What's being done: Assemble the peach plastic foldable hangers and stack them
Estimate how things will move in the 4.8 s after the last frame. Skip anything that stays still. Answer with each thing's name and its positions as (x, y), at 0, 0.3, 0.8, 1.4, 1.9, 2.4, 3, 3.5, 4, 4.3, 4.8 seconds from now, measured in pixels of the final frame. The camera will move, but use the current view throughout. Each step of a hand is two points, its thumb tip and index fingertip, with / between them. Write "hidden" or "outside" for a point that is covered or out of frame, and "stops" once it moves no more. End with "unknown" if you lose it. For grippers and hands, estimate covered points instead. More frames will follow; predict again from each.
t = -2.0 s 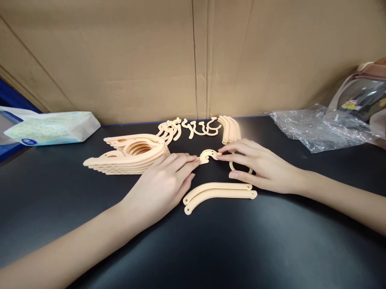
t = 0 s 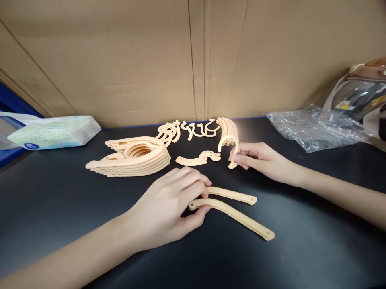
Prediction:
peach plastic hanger hook: (232, 138) (231, 141) (230, 143) (229, 149) (228, 148) (234, 143) (230, 147) stops
long curved peach hanger arm: (232, 212) (233, 215) (195, 209) (190, 180) (194, 184) (199, 184) (206, 187) (209, 185) stops
left hand: (207, 204)/(206, 208) (208, 198)/(210, 196) (197, 167)/(203, 178) (201, 181)/(200, 183) (203, 187)/(208, 183) (202, 189)/(212, 187) (205, 192)/(219, 184) (204, 190)/(219, 177) (197, 188)/(218, 179) (198, 187)/(217, 180) (196, 189)/(218, 175)
right hand: (231, 157)/(236, 168) (230, 160)/(236, 169) (230, 161)/(235, 172) (228, 166)/(232, 175) (227, 168)/(229, 163) (229, 159)/(229, 150) (228, 164)/(221, 150) (226, 164)/(221, 152) (225, 165)/(224, 155) (226, 164)/(222, 145) (225, 164)/(224, 146)

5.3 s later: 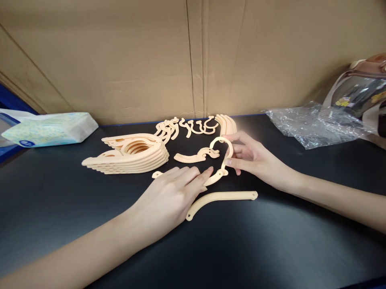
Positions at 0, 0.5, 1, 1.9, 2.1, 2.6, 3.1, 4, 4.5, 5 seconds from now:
peach plastic hanger hook: (227, 141) (225, 144) (214, 131) (193, 130) (195, 135) (198, 141) (201, 141) (206, 153) (208, 152) (209, 153)
long curved peach hanger arm: (209, 182) (206, 184) (185, 183) (179, 191) (177, 194) (174, 199) (175, 204) (170, 212) (172, 210) (175, 209)
long curved peach hanger arm: (220, 196) (220, 196) (223, 202) (231, 175) (230, 175) (228, 177) (227, 175) (225, 185) (225, 191) (230, 192)
left hand: (201, 186)/(213, 171) (200, 186)/(213, 172) (200, 183)/(207, 166) (199, 166)/(204, 166) (200, 163)/(206, 165) (202, 175)/(209, 168) (205, 170)/(214, 173) (208, 186)/(215, 185) (206, 187)/(215, 188) (208, 188)/(214, 195)
right hand: (223, 161)/(221, 143) (223, 162)/(220, 146) (224, 210)/(220, 198) (224, 178)/(231, 180) (224, 179)/(229, 179) (223, 181)/(227, 178) (222, 180)/(228, 176) (223, 188)/(236, 185) (223, 195)/(230, 187) (222, 199)/(235, 195)

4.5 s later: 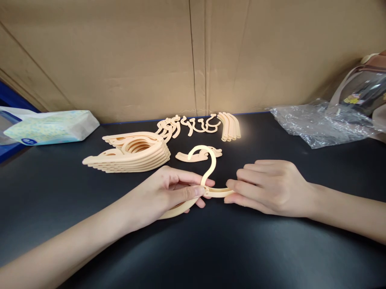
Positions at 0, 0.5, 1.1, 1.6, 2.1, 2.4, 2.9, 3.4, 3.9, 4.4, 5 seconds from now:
peach plastic hanger hook: (211, 152) (212, 152) (217, 153) (217, 155) (218, 159) (221, 161) (222, 159) (228, 150) (231, 167) (234, 168) (239, 161)
long curved peach hanger arm: (174, 212) (177, 210) (186, 207) (164, 197) (145, 188) (145, 188) (151, 183) (212, 195) (238, 193) (240, 187) (233, 191)
long curved peach hanger arm: (228, 192) (233, 192) (235, 194) (236, 192) (235, 178) (231, 176) (229, 160) (229, 144) (228, 159) (231, 160) (235, 159)
left hand: (209, 188)/(218, 189) (211, 189)/(217, 196) (210, 186)/(209, 210) (208, 189)/(199, 212) (208, 198)/(202, 196) (209, 200)/(207, 193) (213, 205)/(213, 192) (209, 196)/(206, 193) (199, 187)/(207, 184) (199, 185)/(208, 184) (198, 182)/(204, 179)
right hand: (227, 196)/(234, 187) (226, 200)/(239, 195) (224, 199)/(242, 197) (224, 198)/(242, 195) (220, 194)/(227, 162) (234, 180)/(228, 168) (229, 184)/(221, 174) (239, 160)/(232, 165) (241, 158)/(227, 159) (242, 159)/(233, 162) (226, 196)/(234, 192)

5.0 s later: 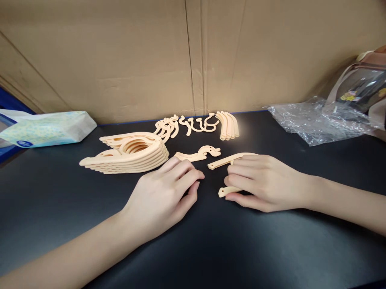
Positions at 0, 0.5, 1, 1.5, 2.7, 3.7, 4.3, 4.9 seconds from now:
peach plastic hanger hook: (237, 160) (241, 152) (240, 141) (240, 142) (234, 147) (233, 150) (230, 155) (226, 160)
long curved peach hanger arm: (232, 189) (232, 179) (229, 169) (227, 167) (227, 180) (225, 190) (223, 192) (223, 193)
long curved peach hanger arm: (233, 157) (246, 143) (248, 133) (246, 136) (239, 140) (237, 142) (236, 145) (233, 150)
short notched peach hanger end piece: (197, 157) (200, 160) (202, 174) (202, 179) (204, 181) (205, 190) (206, 193) (209, 193)
left hand: (196, 181)/(203, 178) (196, 178)/(202, 165) (193, 176)/(199, 170) (191, 180)/(201, 179) (198, 184)/(197, 195) (205, 196)/(196, 207) (215, 201)/(197, 204) (207, 198)/(194, 205)
right hand: (225, 194)/(233, 191) (228, 185)/(234, 180) (229, 173)/(226, 170) (228, 171)/(223, 165) (228, 183)/(218, 171) (227, 193)/(227, 185) (225, 197)/(225, 187) (226, 198)/(224, 190)

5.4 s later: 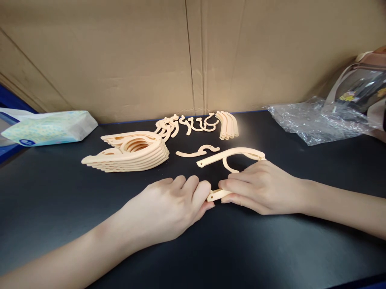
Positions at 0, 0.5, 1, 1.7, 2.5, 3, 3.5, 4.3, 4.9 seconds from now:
peach plastic hanger hook: (225, 161) (224, 162) (225, 162) (224, 161) (220, 156) (214, 151) (220, 145) (222, 137) (219, 139)
long curved peach hanger arm: (222, 193) (222, 194) (222, 195) (220, 194) (222, 188) (228, 187) (232, 185) (229, 187) (223, 189)
long curved peach hanger arm: (231, 152) (230, 153) (231, 151) (230, 151) (228, 151) (219, 145) (223, 137) (228, 130) (227, 133)
short notched peach hanger end piece: hidden hidden hidden hidden hidden (136, 195) (207, 164) (208, 175) (216, 181)
left hand: (207, 197)/(194, 203) (207, 200)/(190, 205) (206, 199)/(191, 206) (206, 198)/(191, 208) (201, 193)/(194, 201) (201, 201)/(195, 207) (190, 189)/(213, 186) (198, 203)/(207, 190) (198, 201)/(210, 198)
right hand: (225, 199)/(224, 192) (226, 199)/(226, 193) (225, 199)/(225, 191) (224, 198)/(226, 190) (225, 196)/(222, 183) (233, 149)/(226, 158) (235, 147)/(226, 150) (235, 146)/(226, 140) (233, 149)/(227, 145)

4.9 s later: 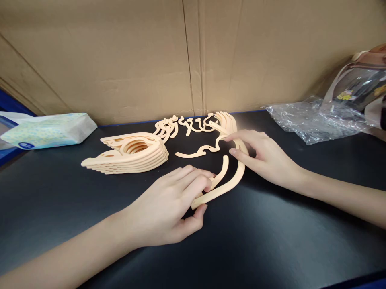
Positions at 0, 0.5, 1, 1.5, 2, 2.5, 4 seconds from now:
peach plastic hanger hook: (218, 139) (217, 143) (211, 163) (213, 181) (213, 194) (207, 195) (195, 173)
long curved peach hanger arm: (223, 189) (222, 188) (219, 188) (199, 210) (188, 201) (202, 169) (191, 157)
long curved peach hanger arm: (227, 133) (225, 139) (217, 158) (222, 188) (220, 216) (208, 209) (202, 195)
short notched peach hanger end piece: (216, 181) (208, 176) (202, 172) (200, 178) (205, 181) (206, 174) (197, 161)
short notched peach hanger end piece: (197, 153) (197, 153) (197, 153) (197, 153) (197, 153) (209, 158) (235, 169)
left hand: (199, 201)/(210, 198) (196, 198)/(209, 200) (197, 181)/(191, 189) (204, 189)/(193, 182) (198, 188)/(195, 178) (197, 186)/(202, 180) (194, 181)/(193, 168)
right hand: (232, 149)/(227, 145) (232, 155)/(222, 149) (227, 175)/(219, 171) (228, 222)/(217, 200) (226, 207)/(217, 189) (238, 159)/(219, 160) (229, 170)/(228, 168)

